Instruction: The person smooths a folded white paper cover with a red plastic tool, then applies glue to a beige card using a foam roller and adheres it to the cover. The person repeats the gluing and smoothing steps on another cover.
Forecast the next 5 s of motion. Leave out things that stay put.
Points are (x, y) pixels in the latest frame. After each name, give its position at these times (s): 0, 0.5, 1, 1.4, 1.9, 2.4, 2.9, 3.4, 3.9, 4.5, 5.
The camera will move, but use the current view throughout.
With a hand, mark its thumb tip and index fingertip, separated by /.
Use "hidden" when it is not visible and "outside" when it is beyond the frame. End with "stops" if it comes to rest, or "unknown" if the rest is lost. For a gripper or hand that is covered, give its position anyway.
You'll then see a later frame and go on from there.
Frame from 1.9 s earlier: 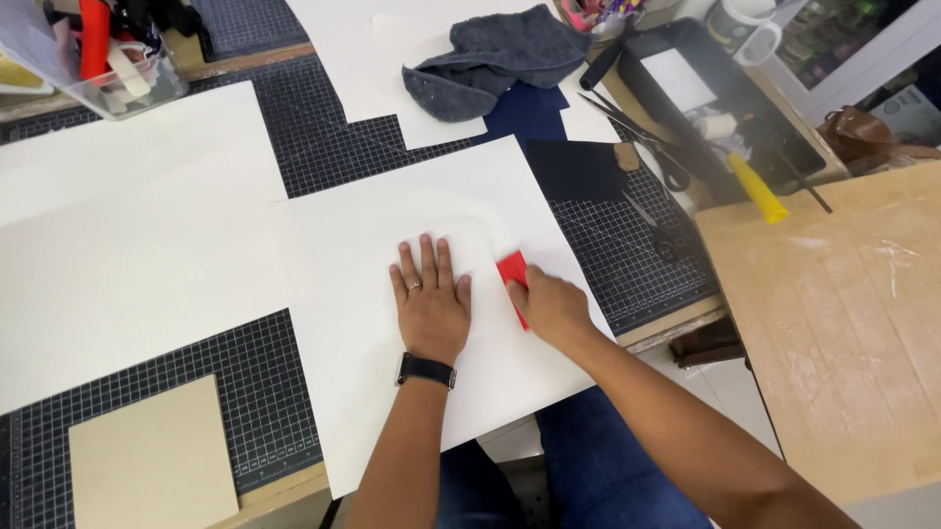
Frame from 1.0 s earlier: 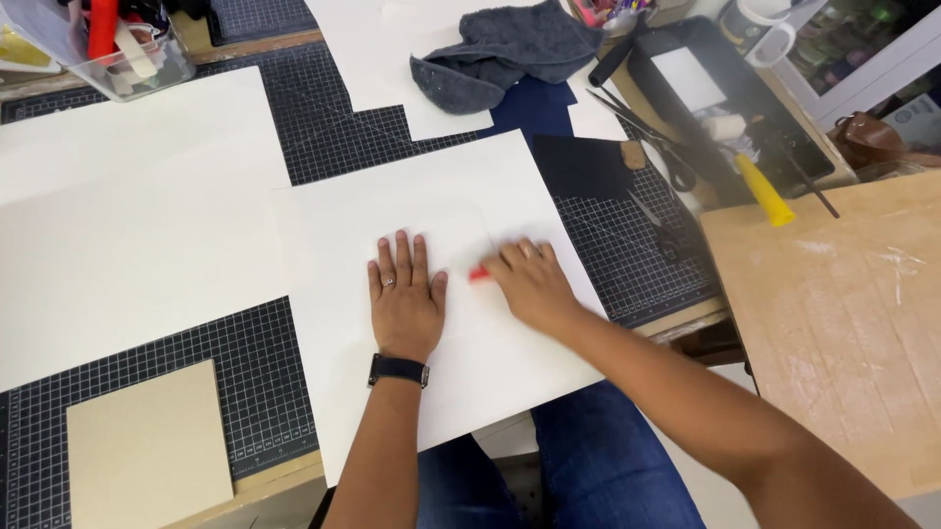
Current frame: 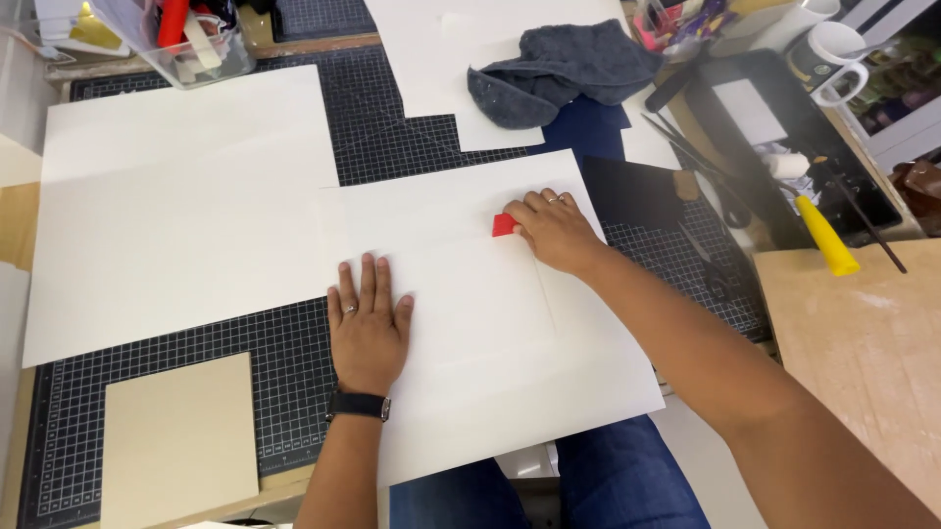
red plastic squeegee: (504, 225) (497, 218) (466, 234) (416, 242) (522, 287) (483, 330) (442, 329) (420, 351) (422, 356) (474, 233) (511, 288)
left hand: (413, 299)/(388, 263) (409, 297)/(384, 263) (408, 298)/(384, 262) (406, 298)/(383, 263) (441, 320)/(423, 277) (459, 335)/(442, 293) (396, 325)/(377, 287) (389, 326)/(372, 288) (386, 324)/(372, 287) (452, 352)/(440, 307) (452, 352)/(440, 306)
right hand: (515, 231)/(513, 220) (510, 226)/(506, 215) (479, 238)/(475, 227) (435, 246)/(428, 235) (540, 296)/(534, 288) (504, 325)/(491, 320) (466, 321)/(453, 315) (446, 348)/(432, 342) (444, 358)/(432, 352) (496, 241)/(487, 234) (527, 294)/(518, 288)

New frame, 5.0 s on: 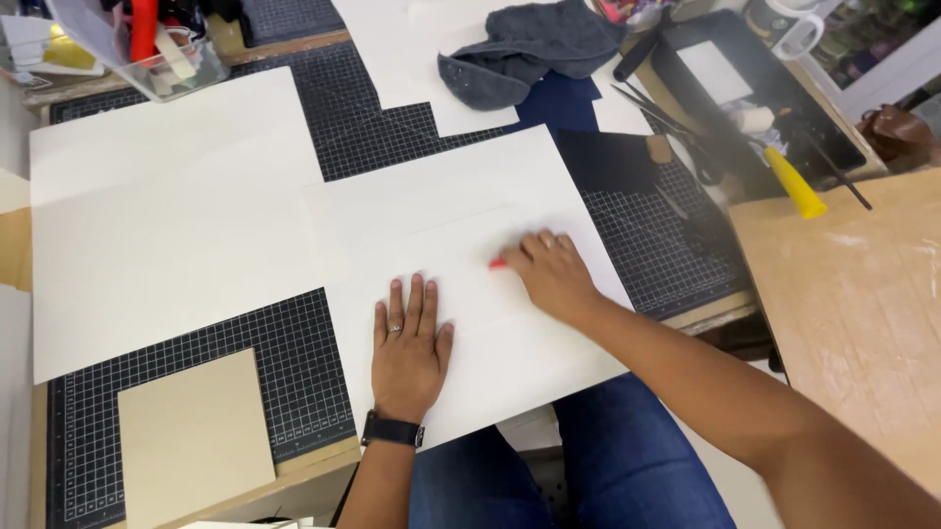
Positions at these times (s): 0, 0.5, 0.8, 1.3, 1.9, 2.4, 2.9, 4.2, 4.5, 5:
red plastic squeegee: (500, 263) (518, 304) (629, 333) (584, 237) (576, 238) (498, 301) (434, 251) (449, 294) (436, 284) (455, 339)
white paper sheet with attached card: (463, 275) (463, 275) (463, 275) (475, 289) (508, 272) (497, 283) stops
left hand: (450, 329)/(433, 287) (448, 329)/(430, 286) (456, 332)/(428, 293) (463, 442)/(460, 369) (600, 384)/(576, 340) (473, 338)/(437, 302) (472, 340)/(440, 304) (439, 334)/(413, 298) stops
right hand: (516, 267)/(507, 263) (537, 309)/(530, 306) (622, 336)/(633, 321) (581, 224)/(585, 227) (569, 235)/(575, 237) (505, 316)/(511, 306) (447, 278)/(451, 263) (467, 292)/(455, 286) (454, 288)/(444, 284) (473, 338)/(466, 333)

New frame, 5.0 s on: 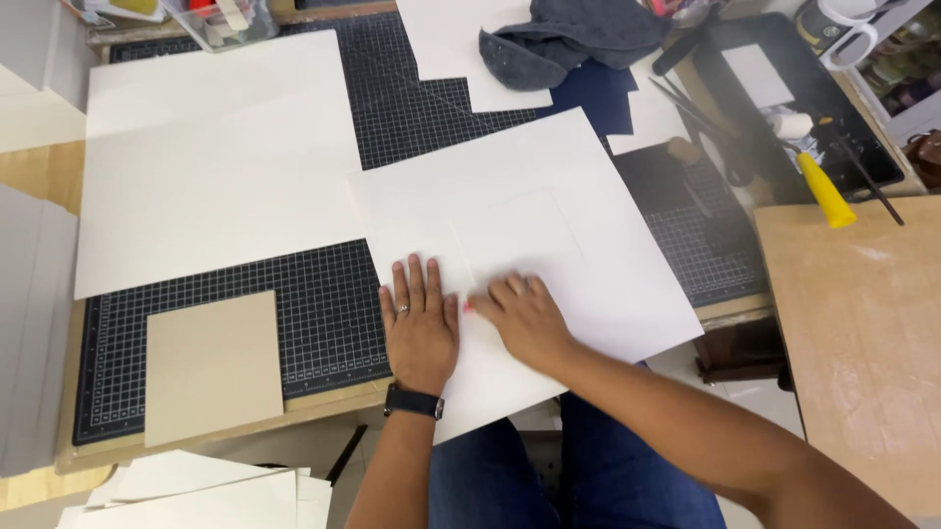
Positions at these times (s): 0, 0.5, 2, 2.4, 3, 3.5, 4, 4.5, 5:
red plastic squeegee: (469, 307) (456, 229) (553, 293) (534, 203) (548, 294) (483, 300) (552, 242) (538, 285) (496, 235)
left hand: (452, 297)/(432, 262) (452, 292)/(435, 255) (499, 293)/(478, 254) (499, 294)/(480, 254) (466, 285)/(449, 248) (456, 294)/(445, 258) (587, 359)/(575, 312) (586, 363)/(573, 314) (577, 375)/(566, 326)
right hand: (486, 308)/(480, 303) (472, 237)/(463, 232) (566, 288)/(558, 286) (548, 207)/(539, 201) (562, 298)/(555, 293) (496, 300)/(487, 293) (585, 240)/(558, 236) (560, 280)/(541, 274) (528, 232)/(504, 227)

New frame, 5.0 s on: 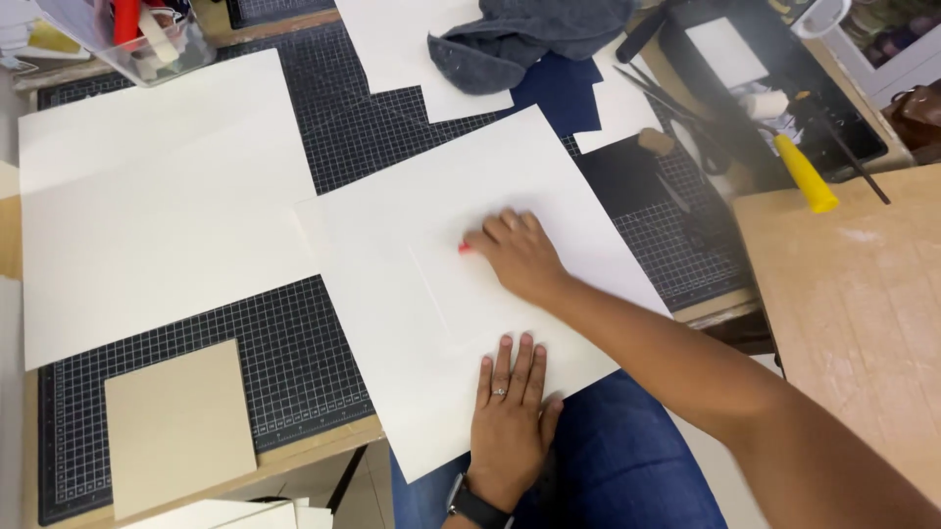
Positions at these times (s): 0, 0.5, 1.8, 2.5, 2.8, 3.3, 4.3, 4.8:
red plastic squeegee: (465, 248) (439, 236) (415, 278) (657, 208) (672, 230) (676, 235) hidden hidden
white paper sheet with attached card: (478, 272) (478, 272) (478, 272) (478, 272) (489, 284) (492, 328) outside outside
left hand: (559, 393)/(543, 343) (551, 406)/(535, 353) (544, 417)/(528, 365) (391, 464)/(367, 445) (433, 458)/(410, 435) (422, 437)/(427, 427) outside outside
right hand: (498, 242)/(473, 239) (480, 240)/(444, 235) (459, 274)/(422, 270) (656, 220)/(669, 182) (624, 246)/(631, 215) (660, 239)/(666, 215) unknown

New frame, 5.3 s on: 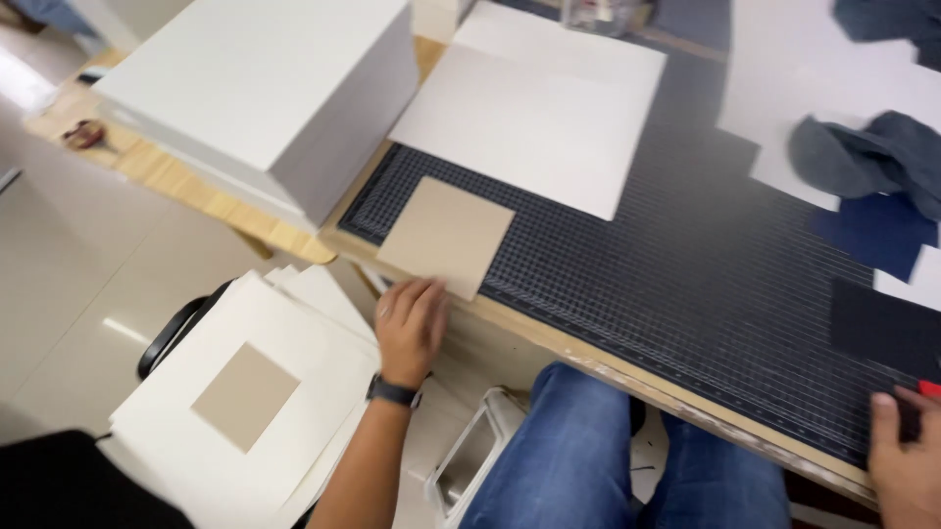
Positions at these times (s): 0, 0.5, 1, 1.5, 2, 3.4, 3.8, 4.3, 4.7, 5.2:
white paper sheet: (532, 103) (532, 103) (532, 103) (532, 103) (532, 101) (723, 289) (720, 288) (716, 276) stops
beige square card: (447, 235) (447, 235) (447, 235) (447, 235) (447, 235) (447, 235) (449, 236) (445, 231) (498, 219) outside
left hand: (443, 300)/(441, 283) (630, 212)/(604, 162) (599, 199)/(591, 173) (609, 206)/(596, 179) (620, 208)/(600, 166) (558, 278)/(536, 220) (498, 264)/(433, 191) (485, 252)/(419, 165) (472, 165)/(464, 168) (922, 504)/(910, 479)
right hand: (882, 397)/(900, 390) (888, 406)/(907, 395) (708, 261)/(717, 244) (649, 155)/(653, 157) (604, 176)/(639, 174) (856, 424)/(863, 413) (849, 421)/(861, 415) (851, 423)/(878, 417) (867, 432)/(894, 418) outside

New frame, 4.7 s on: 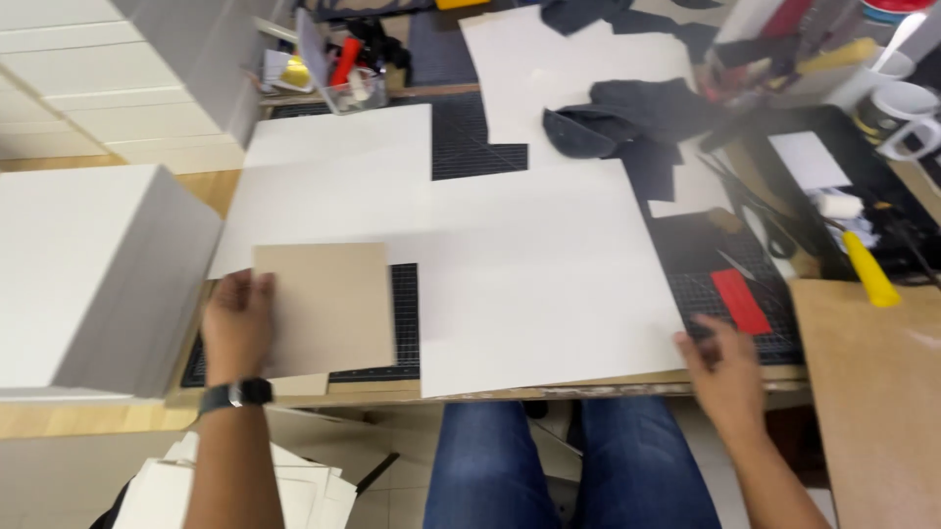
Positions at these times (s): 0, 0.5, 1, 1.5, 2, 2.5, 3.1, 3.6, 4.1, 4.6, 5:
beige square card: (324, 307) (771, 411) outside outside stops
foam roller with yellow handle: (860, 256) (860, 256) (860, 256) (856, 248) (915, 243) (866, 223) outside outside outside outside outside
left hand: (265, 278)/(264, 282) (724, 382)/(716, 364) (839, 506)/(908, 448) (836, 443)/(887, 411) (823, 440)/(879, 407) (834, 449)/(881, 399) (826, 444)/(876, 405) (823, 452)/(871, 409) (820, 453)/(868, 410) (824, 452)/(867, 410) (823, 454)/(854, 407)
right hand: (680, 340)/(697, 317) (843, 441)/(865, 412) outside (843, 265)/(881, 248) (927, 250)/(937, 262) (896, 225)/(900, 242) outside outside outside outside outside

